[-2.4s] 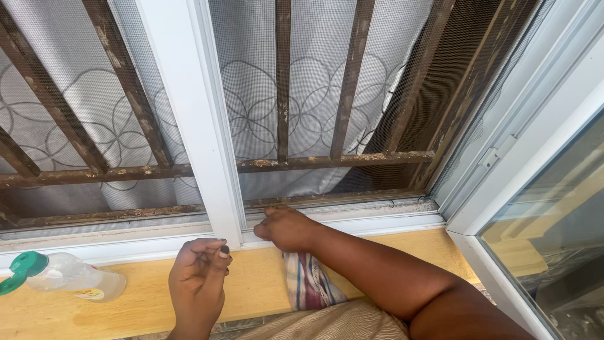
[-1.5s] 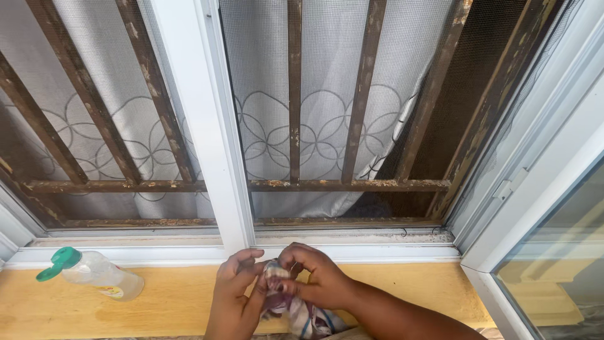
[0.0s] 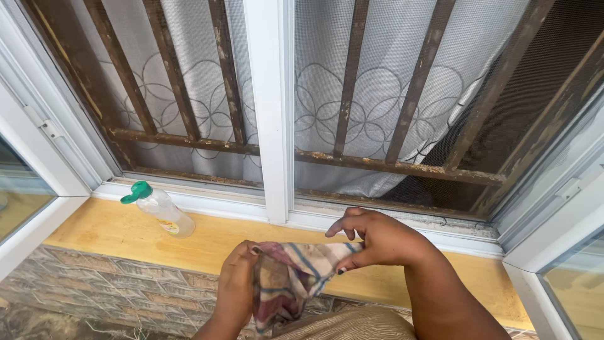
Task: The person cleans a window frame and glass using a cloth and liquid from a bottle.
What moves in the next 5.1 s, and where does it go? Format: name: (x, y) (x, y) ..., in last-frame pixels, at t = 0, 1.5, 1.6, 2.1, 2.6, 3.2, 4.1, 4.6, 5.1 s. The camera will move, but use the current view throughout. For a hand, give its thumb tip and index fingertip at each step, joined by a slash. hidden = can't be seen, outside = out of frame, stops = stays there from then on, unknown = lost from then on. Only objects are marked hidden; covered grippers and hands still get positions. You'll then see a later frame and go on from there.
striped cleaning cloth: (288, 276) (342, 175) (330, 154) (318, 133) (316, 174) (304, 192) (303, 205) (330, 204) (307, 232)
left hand: (252, 254)/(265, 255) (302, 239)/(303, 225) (303, 238)/(304, 224) (292, 232)/(289, 215) (283, 241)/(279, 224) (288, 244)/(285, 226) (308, 240)/(307, 226) (291, 228)/(284, 209) (292, 232)/(286, 224)
right hand: (343, 264)/(330, 233) (396, 89)/(399, 74) (372, 48)/(371, 34) (318, 41)/(317, 13) (310, 116)/(304, 100) (304, 157)/(302, 132) (308, 192)/(302, 182) (345, 183)/(325, 173) (315, 226)/(304, 200)

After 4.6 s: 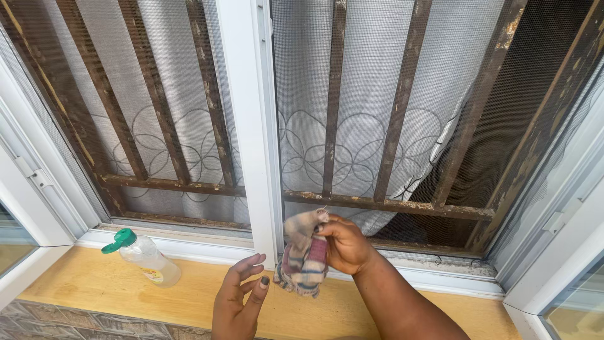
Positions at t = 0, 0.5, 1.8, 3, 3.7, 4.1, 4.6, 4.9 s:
striped cleaning cloth: (304, 253) (280, 284) (294, 259) (288, 253) (296, 224) (294, 214) (293, 199) (293, 224)
left hand: (264, 280)/(258, 259) (266, 284)/(260, 275) (286, 299)/(285, 279) (281, 301)/(280, 287) (277, 299)/(275, 283) (277, 291)/(276, 274) (279, 284)/(275, 271) (277, 280)/(276, 262)
right hand: (319, 230)/(298, 220) (284, 278)/(273, 250) (281, 208)/(287, 203) (279, 198)/(285, 197) (286, 148)/(294, 146) (281, 135)/(290, 134) (279, 99)/(289, 99) (282, 141)/(290, 142)

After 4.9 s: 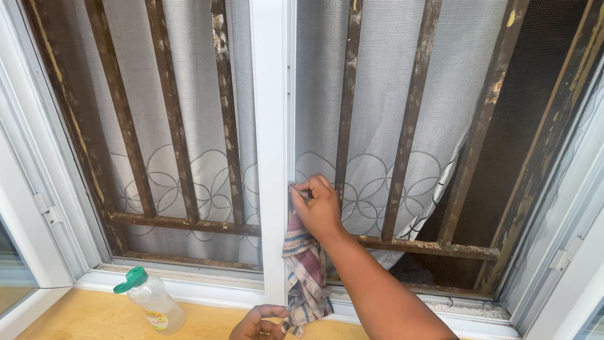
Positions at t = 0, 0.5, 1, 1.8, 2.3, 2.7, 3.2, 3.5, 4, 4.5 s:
striped cleaning cloth: (304, 264) (301, 273) (306, 318) (304, 334) (301, 328) (295, 332) (298, 309) (293, 335) outside (291, 332)
left hand: (283, 329)/(281, 310) outside/(278, 323) outside/(280, 331) outside outside outside outside outside outside/(292, 324) (244, 312)/(237, 290)
right hand: (293, 187)/(300, 187) (291, 202)/(300, 201) (294, 282)/(297, 275) (293, 292)/(297, 288) (291, 284)/(292, 280) (285, 293)/(284, 289) (288, 264)/(290, 252) (282, 300)/(288, 295) (317, 334)/(314, 324) (356, 319)/(345, 298)

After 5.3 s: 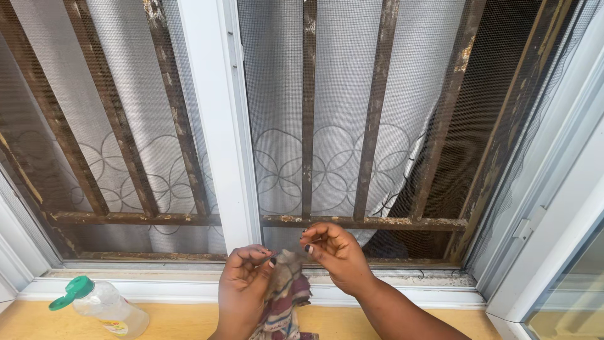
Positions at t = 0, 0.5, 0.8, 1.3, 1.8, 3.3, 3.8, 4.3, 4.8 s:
striped cleaning cloth: (281, 302) (293, 296) (288, 303) (288, 307) (283, 267) (273, 268) (272, 277) (272, 280) (285, 307)
left hand: (271, 266)/(262, 257) (279, 274)/(273, 260) (279, 272)/(278, 265) (276, 268)/(273, 260) (268, 264)/(281, 262) (270, 279)/(273, 268) (270, 287)/(271, 273) (271, 289)/(270, 276) (280, 295)/(282, 286)
right hand: (307, 252)/(306, 237) (309, 258)/(310, 250) (308, 259)/(308, 252) (290, 269)/(287, 267) (276, 189)/(272, 189) (253, 192)/(260, 193) (255, 206)/(260, 208) (252, 207)/(259, 208) (261, 247)/(268, 247)

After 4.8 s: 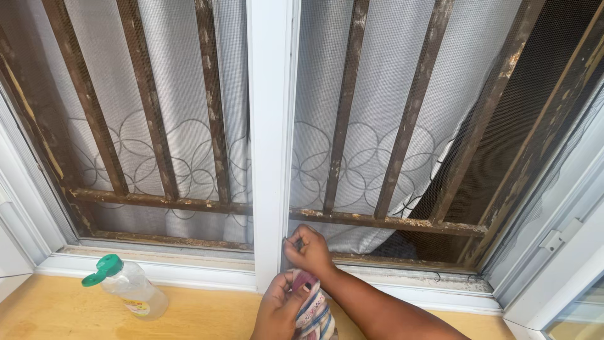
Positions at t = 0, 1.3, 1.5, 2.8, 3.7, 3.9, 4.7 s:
striped cleaning cloth: (310, 300) (309, 290) (296, 253) (291, 231) (359, 321) outside outside
left hand: (306, 288)/(307, 279) (310, 298)/(310, 287) (298, 285)/(294, 269) (296, 295)/(298, 273) outside outside outside
right hand: (286, 239)/(293, 239) (282, 219)/(288, 219) (286, 161)/(292, 162) (289, 97)/(298, 102) (409, 241)/(415, 233) (409, 285)/(410, 277) outside

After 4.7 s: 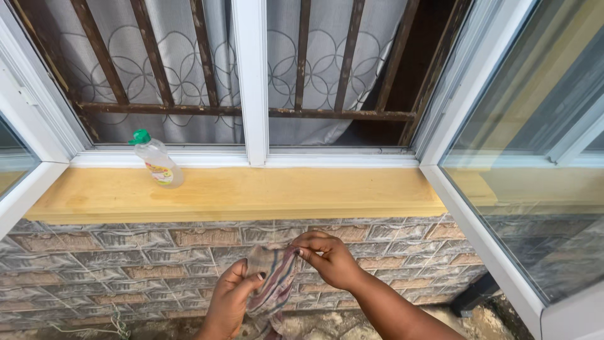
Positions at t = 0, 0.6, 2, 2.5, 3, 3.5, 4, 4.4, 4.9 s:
striped cleaning cloth: (270, 280) outside outside (173, 324) (180, 243) (185, 224) (127, 221) (143, 221) (76, 245)
clear bottle with green cap: (159, 161) (159, 161) (159, 161) (159, 161) (159, 161) (159, 161) (159, 161) (159, 161) (138, 166)
left hand: (257, 274)/(252, 279) outside (69, 322)/(77, 295) (89, 278)/(81, 278) (183, 254)/(166, 216) (154, 225)/(168, 220) (88, 195)/(133, 192) (84, 233)/(110, 246) (65, 243)/(85, 231)
right hand: (300, 253)/(295, 250) (373, 309)/(362, 297) (274, 332)/(276, 301) (302, 273)/(302, 269) (189, 240)/(188, 217) (219, 190)/(219, 173) (160, 224)/(152, 174) (144, 210)/(141, 199) (125, 178)/(145, 143)

